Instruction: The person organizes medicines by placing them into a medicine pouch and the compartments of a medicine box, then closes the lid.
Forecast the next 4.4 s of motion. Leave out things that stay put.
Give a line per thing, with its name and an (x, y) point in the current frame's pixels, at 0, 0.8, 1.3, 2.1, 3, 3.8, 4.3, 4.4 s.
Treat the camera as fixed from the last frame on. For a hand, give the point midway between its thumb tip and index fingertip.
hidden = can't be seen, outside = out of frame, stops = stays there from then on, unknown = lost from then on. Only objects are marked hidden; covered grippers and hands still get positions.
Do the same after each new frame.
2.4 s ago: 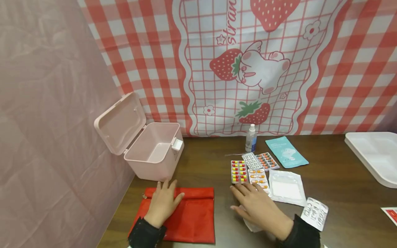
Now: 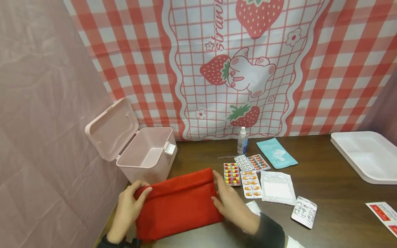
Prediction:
red medicine pouch: (179, 205) (183, 190) (186, 183) stops
left hand: (154, 187) (159, 181) (165, 181) stops
right hand: (216, 184) (219, 169) (220, 160) (220, 160) (206, 181) (196, 193) stops

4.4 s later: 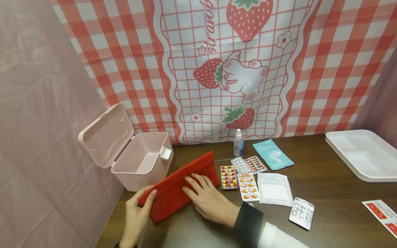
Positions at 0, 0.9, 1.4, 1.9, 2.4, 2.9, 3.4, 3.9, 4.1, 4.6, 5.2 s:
right hand: (192, 195) (197, 192) (198, 194) (201, 192) (209, 185) (228, 189) (242, 209) (244, 216) stops

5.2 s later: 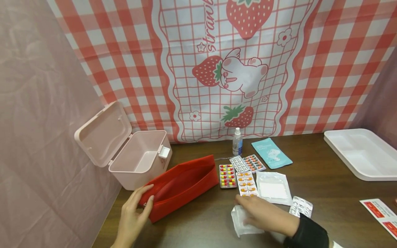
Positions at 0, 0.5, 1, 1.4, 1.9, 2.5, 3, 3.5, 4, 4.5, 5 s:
small white gauze packet: (243, 220) (228, 195) (209, 178) (197, 173) (193, 182) (195, 188) hidden hidden hidden hidden hidden
right hand: (243, 213) (230, 189) (213, 174) (201, 169) (197, 179) (198, 185) (196, 193) (197, 187) (212, 178) (235, 175) (246, 180)

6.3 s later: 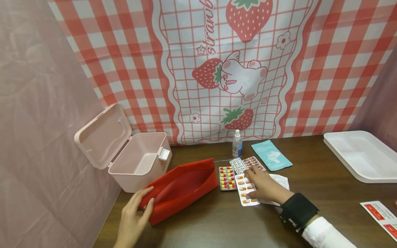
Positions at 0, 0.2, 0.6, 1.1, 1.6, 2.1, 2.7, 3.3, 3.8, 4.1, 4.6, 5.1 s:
orange capsule blister pack: (246, 190) (245, 190) (242, 185) (238, 178) (229, 169) (213, 169) (188, 178) (187, 186) (188, 190) (190, 194) (192, 192) (195, 191)
right hand: (248, 183) (247, 182) (246, 179) (244, 175) (240, 169) (225, 167) (200, 173) (199, 182) (198, 185) stops

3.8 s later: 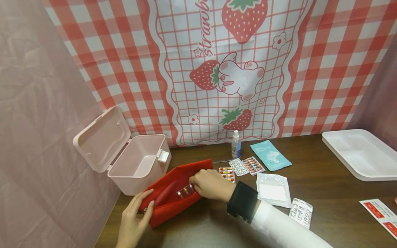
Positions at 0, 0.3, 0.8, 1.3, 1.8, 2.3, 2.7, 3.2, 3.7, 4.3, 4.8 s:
large white gauze packet: (273, 189) (273, 189) (273, 189) (273, 189) (273, 189) (273, 189) (273, 189) (273, 189) (265, 189) stops
right hand: (198, 186) (199, 188) (201, 189) (200, 186) (202, 179) (226, 174) (253, 176) (271, 182) (275, 185) stops

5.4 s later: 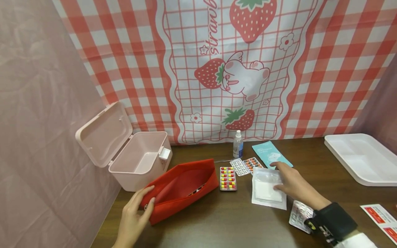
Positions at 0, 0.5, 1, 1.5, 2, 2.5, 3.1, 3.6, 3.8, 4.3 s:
large white gauze packet: (269, 188) (260, 182) (253, 176) (238, 165) (210, 167) (194, 173) (190, 187) stops
right hand: (274, 175) (268, 174) (262, 173) (246, 165) (216, 164) (200, 170) (195, 181) (195, 184) (194, 185) (192, 187)

